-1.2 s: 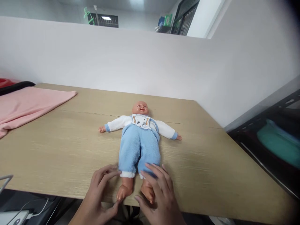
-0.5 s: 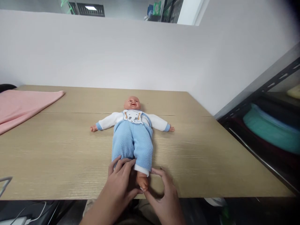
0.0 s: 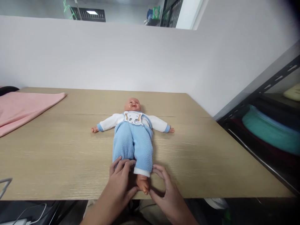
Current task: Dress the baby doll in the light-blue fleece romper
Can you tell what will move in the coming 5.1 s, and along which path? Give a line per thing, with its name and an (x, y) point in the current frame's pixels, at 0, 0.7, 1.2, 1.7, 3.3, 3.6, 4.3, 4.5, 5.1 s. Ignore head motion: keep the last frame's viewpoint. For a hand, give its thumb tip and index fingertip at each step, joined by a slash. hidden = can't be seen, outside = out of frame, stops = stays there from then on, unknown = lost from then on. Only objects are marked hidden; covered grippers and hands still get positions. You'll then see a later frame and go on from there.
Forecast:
left hand: (132, 182)/(137, 166) (147, 127)/(147, 121) (155, 123)/(154, 122) (154, 118)/(152, 118) (139, 112)/(139, 110) (138, 114)/(140, 111) (138, 114)/(140, 112) (138, 114)/(140, 112) (140, 112)/(141, 111)
right hand: (150, 186)/(150, 168) (167, 135)/(168, 123) (162, 126)/(167, 121) (148, 129)/(149, 125) unknown

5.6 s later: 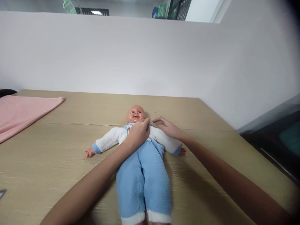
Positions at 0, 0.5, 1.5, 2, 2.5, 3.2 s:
left hand: (145, 127)/(149, 127) (132, 137)/(132, 134) (122, 150)/(120, 153) (121, 143)/(121, 144) (117, 143)/(119, 140) (153, 133)/(152, 127)
right hand: (157, 126)/(153, 123) (159, 141)/(160, 143) (157, 142)/(157, 145) (158, 142)/(158, 142) (168, 144)/(169, 133) (166, 147)/(166, 132)

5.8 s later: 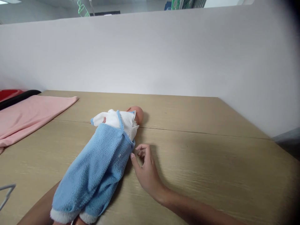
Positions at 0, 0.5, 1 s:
light-blue fleece romper: (100, 167) (113, 170) (129, 175)
right hand: (134, 154)/(137, 151) (150, 157)/(152, 157) (182, 162)/(169, 158)

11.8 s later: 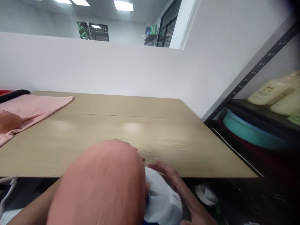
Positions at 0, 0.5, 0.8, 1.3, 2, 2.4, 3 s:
baby doll in white top: (124, 199) (136, 173) (134, 158) (135, 145) (133, 136) stops
right hand: (173, 223)/(153, 164) (146, 148)/(141, 141) unknown

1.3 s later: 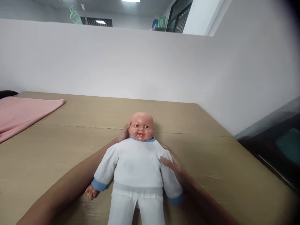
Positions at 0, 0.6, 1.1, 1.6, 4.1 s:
baby doll in white top: (139, 176) (136, 153) (136, 154) (136, 153) (133, 165)
left hand: (132, 120)/(141, 123) (131, 111)/(140, 116) (132, 113)/(140, 117) (134, 113)/(139, 114) outside
right hand: (159, 156)/(155, 146) (161, 156)/(162, 140) (161, 156)/(161, 142) (161, 156)/(161, 142) outside

